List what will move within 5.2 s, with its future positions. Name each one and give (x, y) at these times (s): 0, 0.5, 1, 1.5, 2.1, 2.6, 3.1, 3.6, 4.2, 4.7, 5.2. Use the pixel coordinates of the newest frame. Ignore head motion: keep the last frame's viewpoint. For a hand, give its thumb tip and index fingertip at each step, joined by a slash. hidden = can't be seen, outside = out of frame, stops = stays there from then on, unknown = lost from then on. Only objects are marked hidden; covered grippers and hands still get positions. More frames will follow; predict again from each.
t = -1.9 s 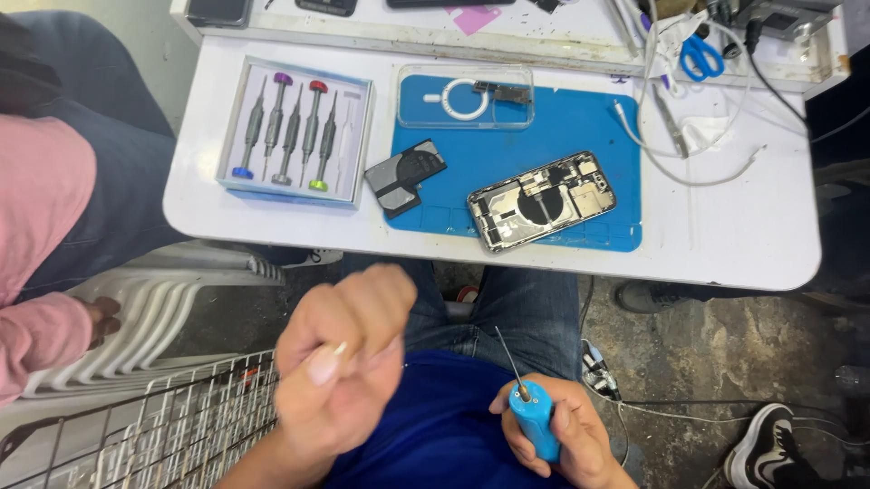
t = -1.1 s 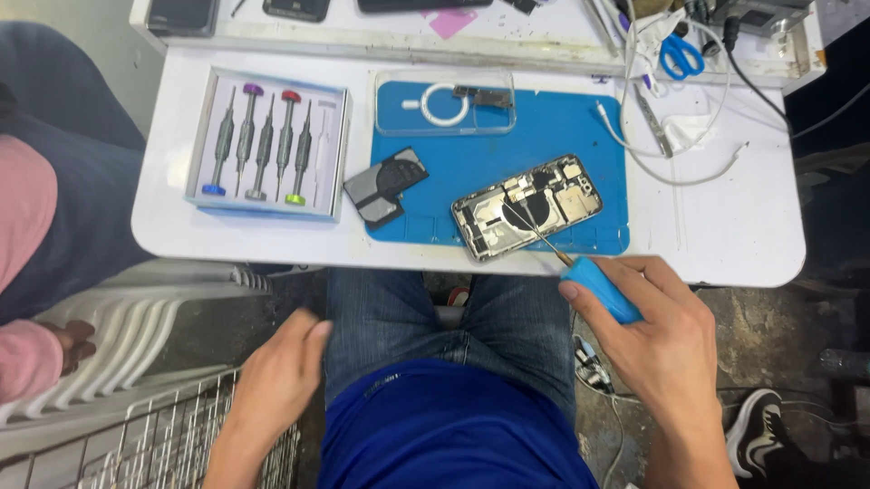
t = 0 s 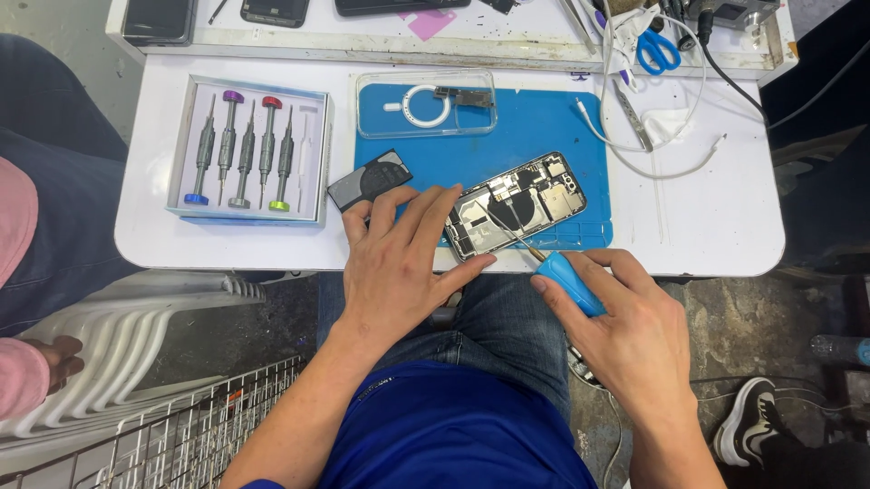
blue rotary glue remover tool: (567, 281) (562, 282) (559, 284) (564, 290) (567, 296) (570, 299) (567, 297) (565, 299) (562, 294) (569, 291) (515, 377)
left hand: (493, 255)/(456, 190) (496, 255)/(459, 190) (496, 256)/(459, 191) (495, 256)/(458, 192) (493, 257)/(457, 192) (492, 258)/(456, 188) (490, 259)/(455, 183) (490, 260)/(455, 184) (492, 261)/(456, 184) (494, 267)/(455, 187) (458, 302)/(476, 294)
right hand: (543, 285)/(558, 260) (540, 286)/(557, 266) (536, 291)/(557, 268) (540, 299)/(562, 272) (545, 303)/(564, 274) (547, 305)/(566, 276) (545, 304)/(563, 276) (543, 305)/(564, 275) (538, 300)/(560, 273) (551, 297)/(562, 266) (530, 376)/(493, 359)

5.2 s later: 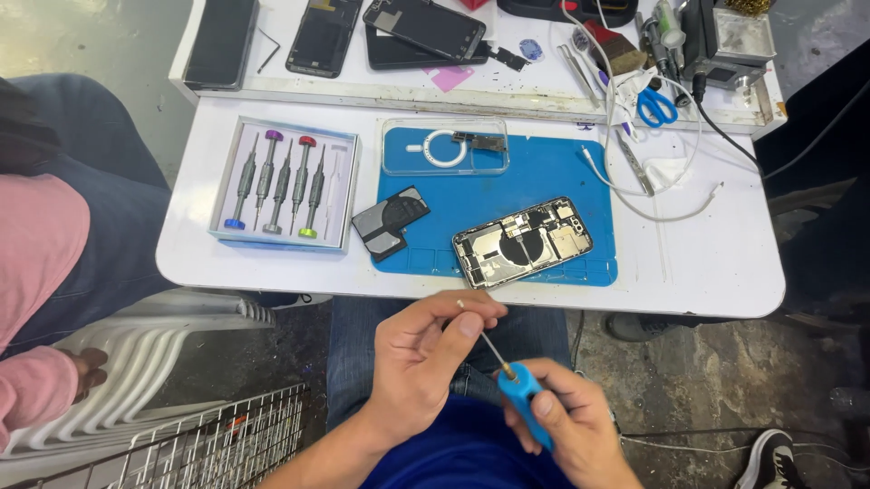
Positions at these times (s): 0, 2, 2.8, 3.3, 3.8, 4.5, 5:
blue rotary glue remover tool: (523, 397) (527, 383) (640, 332) (606, 302) (592, 291) (589, 293) (596, 298)
opened phone chassis: (522, 243) (522, 243) (511, 233) (513, 223) stops
left hand: (474, 317)/(490, 311) (352, 321)/(355, 306) (506, 279)/(484, 204) (486, 258)/(489, 189) (486, 260)/(484, 194) stops
right hand: (538, 395)/(503, 379) (555, 384)/(508, 374) (638, 336)/(624, 309) (579, 314)/(591, 281) (568, 301)/(581, 271) (565, 304)/(579, 271) (574, 311)/(586, 275)

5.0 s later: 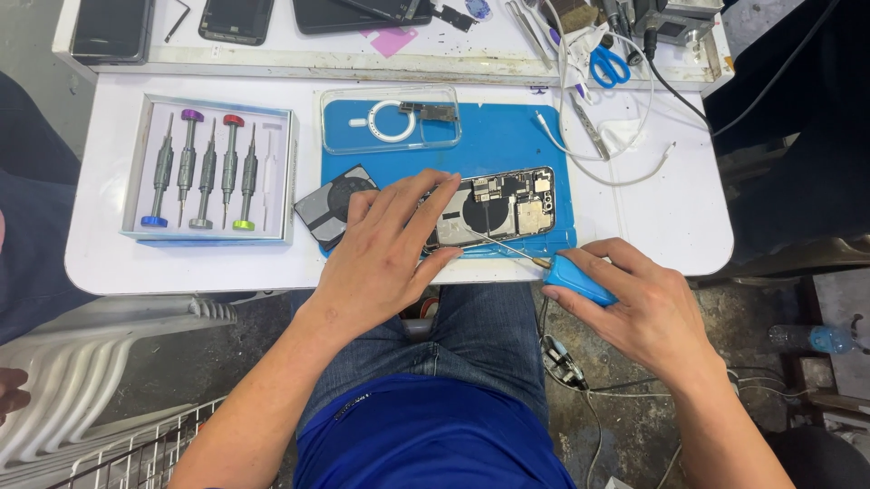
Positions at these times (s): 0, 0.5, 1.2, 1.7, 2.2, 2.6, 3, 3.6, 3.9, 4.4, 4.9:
blue rotary glue remover tool: (576, 280) (584, 288) (627, 310) (575, 280) (572, 277) (569, 277) (572, 277) (572, 277) (573, 277) (585, 286) (570, 276)
right hand: (554, 295)/(564, 256) (564, 303)/(569, 261) (604, 325)/(609, 291) (554, 291)/(565, 257) (550, 288)/(561, 254) (547, 287)/(556, 255) (551, 287)/(558, 255) (550, 288)/(557, 254) (551, 288)/(558, 254) (564, 298)/(569, 264) (550, 288)/(556, 257)

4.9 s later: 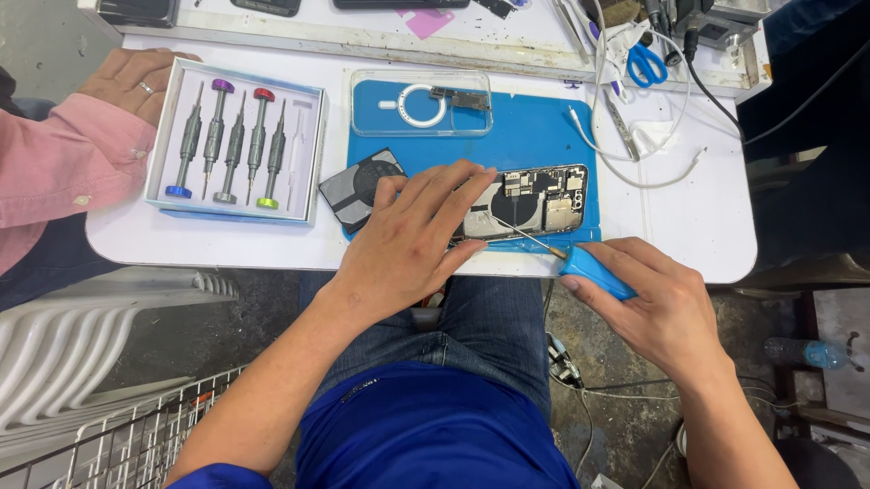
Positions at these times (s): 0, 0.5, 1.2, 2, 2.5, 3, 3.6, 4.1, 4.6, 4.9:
blue rotary glue remover tool: (594, 272) (597, 274) (600, 283) (614, 305) (624, 318) (624, 319) (585, 280) (593, 292) (621, 313) (631, 325)
right hand: (573, 283)/(580, 251) (575, 284)/(584, 252) (580, 297)/(586, 261) (595, 315)/(602, 284) (603, 330)/(609, 299) (595, 330)/(611, 298) (560, 288)/(574, 255) (570, 302)/(583, 269) (599, 327)/(611, 291) (604, 339)/(620, 304)

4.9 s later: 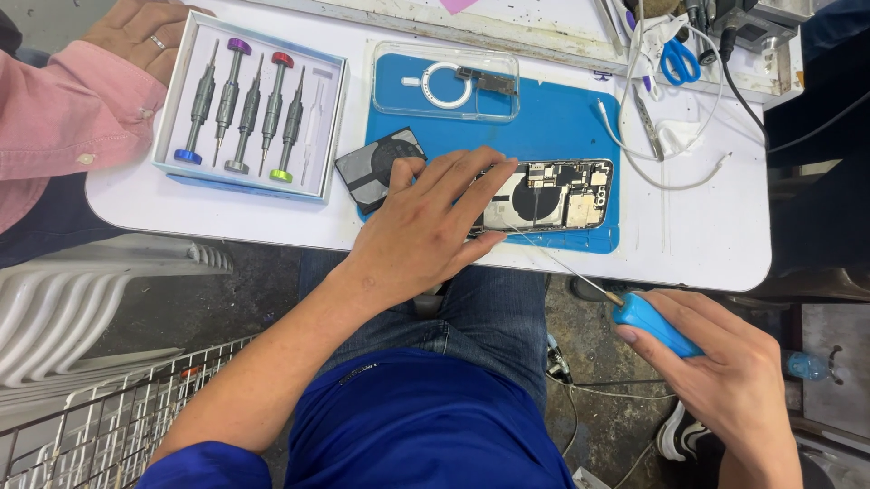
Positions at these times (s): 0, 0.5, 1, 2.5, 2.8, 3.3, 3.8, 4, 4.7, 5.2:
blue rotary glue remover tool: (651, 323) (729, 365) (843, 382) (512, 388) (511, 411) (538, 385) (566, 370) (605, 345) (612, 274) (601, 270)
opened phone chassis: (537, 196) (534, 196) (536, 196) (560, 202) (560, 202) (560, 202) (560, 202) (560, 202) (558, 202) (552, 204)
small white adhesive wad: hidden hidden (782, 290) (486, 275) (474, 302) (402, 311) hidden hidden hidden hidden
left hand: (504, 232)/(509, 164) (503, 232)/(507, 164) (503, 234)/(510, 166) (506, 286)/(516, 300) (486, 315)/(502, 329) (416, 318)/(427, 305) (247, 359)/(266, 336) (225, 378)/(237, 373) (514, 240)/(497, 167) (516, 247)/(499, 166)
right hand: (621, 336)/(641, 302) (694, 371)/(705, 338) (825, 353)/(839, 387) (541, 374)/(474, 387) (536, 390)/(479, 425) (558, 366)/(500, 381) (588, 360)/(531, 355) (615, 349)/(579, 329) (584, 282)/(593, 253) (576, 279)/(589, 253)

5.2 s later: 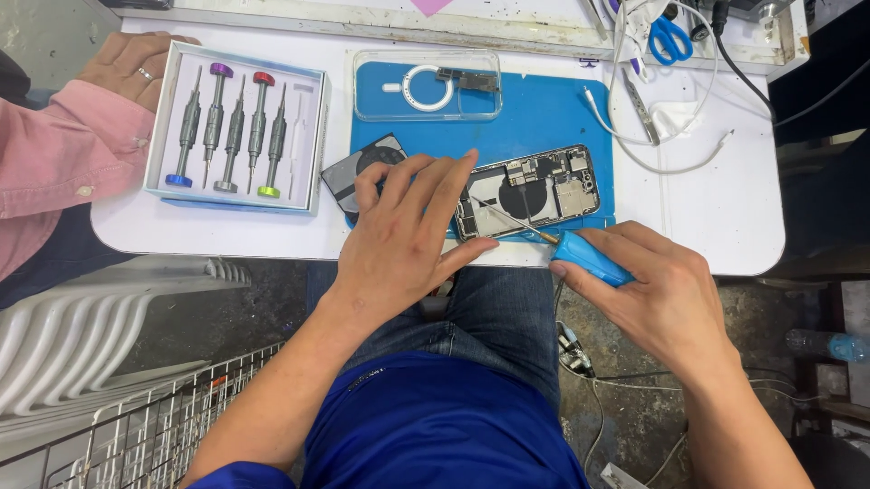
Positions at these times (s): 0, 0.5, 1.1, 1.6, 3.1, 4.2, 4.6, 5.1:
blue rotary glue remover tool: (589, 258) (588, 257) (590, 259) (590, 259) (593, 273) (601, 279) (599, 279) (594, 273)
right hand: (562, 269)/(575, 241) (562, 270)/(574, 238) (562, 272)/(575, 238) (564, 273)/(576, 239) (566, 282)/(581, 252) (576, 291)/(586, 255) (576, 294)/(585, 256) (566, 284)/(581, 251)

